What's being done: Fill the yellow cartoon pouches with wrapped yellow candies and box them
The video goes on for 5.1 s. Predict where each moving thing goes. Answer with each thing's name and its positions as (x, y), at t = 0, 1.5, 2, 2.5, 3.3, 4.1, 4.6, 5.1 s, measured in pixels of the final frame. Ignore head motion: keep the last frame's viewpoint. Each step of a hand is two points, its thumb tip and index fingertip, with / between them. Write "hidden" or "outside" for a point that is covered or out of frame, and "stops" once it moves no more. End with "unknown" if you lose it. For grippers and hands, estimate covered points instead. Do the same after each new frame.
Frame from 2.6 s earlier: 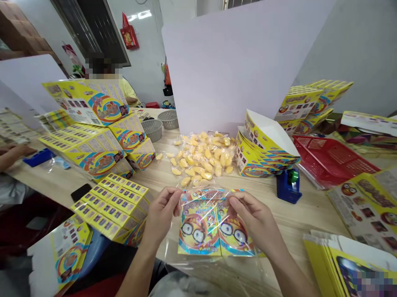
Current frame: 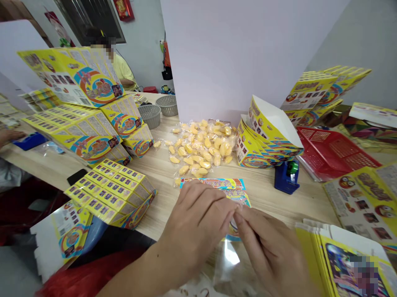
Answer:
clear plastic bag: (226, 252) hidden (262, 202) (283, 194) (266, 178) (225, 217) (215, 215) (217, 218)

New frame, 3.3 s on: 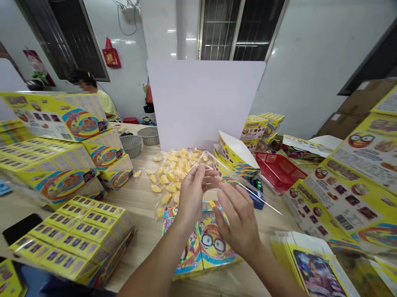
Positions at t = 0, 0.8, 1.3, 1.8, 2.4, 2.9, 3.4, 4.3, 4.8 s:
filled yellow cartoon display box: (202, 239) (202, 239) (202, 239) (202, 239) (199, 230) (199, 226) (196, 218) (202, 237) (202, 237)
clear plastic bag: (230, 194) (206, 232) (199, 235) (201, 241) (199, 231) (199, 227) (196, 224) (205, 269) (205, 282)
left hand: (207, 164)/(211, 167) (192, 206)/(201, 192) (172, 215)/(179, 217) (170, 212)/(171, 223) (172, 211)/(170, 223) (172, 212)/(168, 224) (188, 211)/(185, 200) (167, 280)/(177, 288) outside
right hand: (217, 208)/(217, 193) (252, 221)/(222, 252) (236, 212)/(239, 212) (230, 204)/(232, 207) (219, 202)/(221, 211) (218, 204)/(223, 213) (211, 207)/(207, 196) unknown

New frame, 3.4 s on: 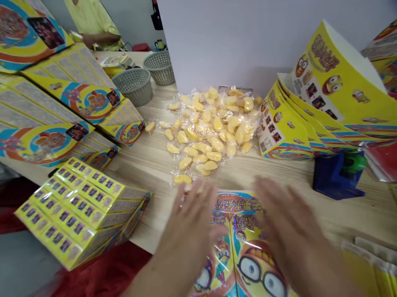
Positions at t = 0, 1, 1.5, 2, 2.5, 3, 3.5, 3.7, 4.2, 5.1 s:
filled yellow cartoon display box: (231, 243) (237, 258) (237, 258) (237, 258) (236, 243) outside (282, 225) stops
clear plastic bag: (231, 252) outside outside outside (231, 269) outside (275, 264) (274, 258) (281, 270) outside
left hand: (213, 218)/(209, 190) outside outside outside (198, 295)/(197, 296) outside (217, 256)/(210, 262) (228, 250)/(216, 248) outside/(230, 255) outside

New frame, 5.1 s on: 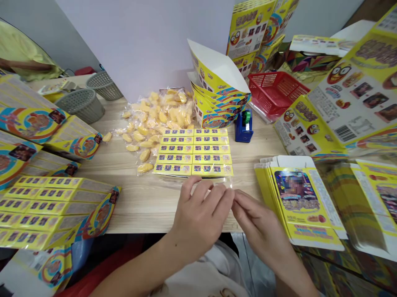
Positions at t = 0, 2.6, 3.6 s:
clear plastic bag: (195, 173) (199, 182) (197, 172)
left hand: (227, 200)/(231, 192) (107, 231)/(129, 207) (164, 183)/(167, 187)
right hand: (228, 202)/(215, 194) (217, 205)/(231, 195) (219, 188)/(221, 190)

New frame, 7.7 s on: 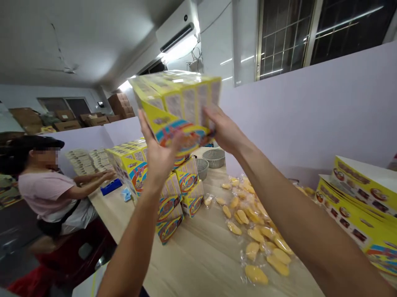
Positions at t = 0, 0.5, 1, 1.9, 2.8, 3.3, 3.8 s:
filled yellow cartoon display box: (177, 111) (156, 112) stops
clear plastic bag: (177, 111) (156, 112) stops
empty yellow display tray: (366, 181) (366, 181) (366, 181) (366, 181) (366, 181) (365, 181) (385, 154)
wrapped yellow candies: (257, 223) (257, 223) (257, 223) (257, 223) (275, 215) stops
right hand: (203, 102)/(195, 101) (170, 124)/(171, 115) (184, 139)/(185, 131) unknown

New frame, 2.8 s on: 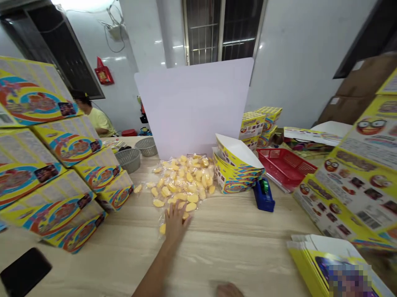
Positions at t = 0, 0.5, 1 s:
empty yellow display tray: (238, 153) (237, 151) (240, 134)

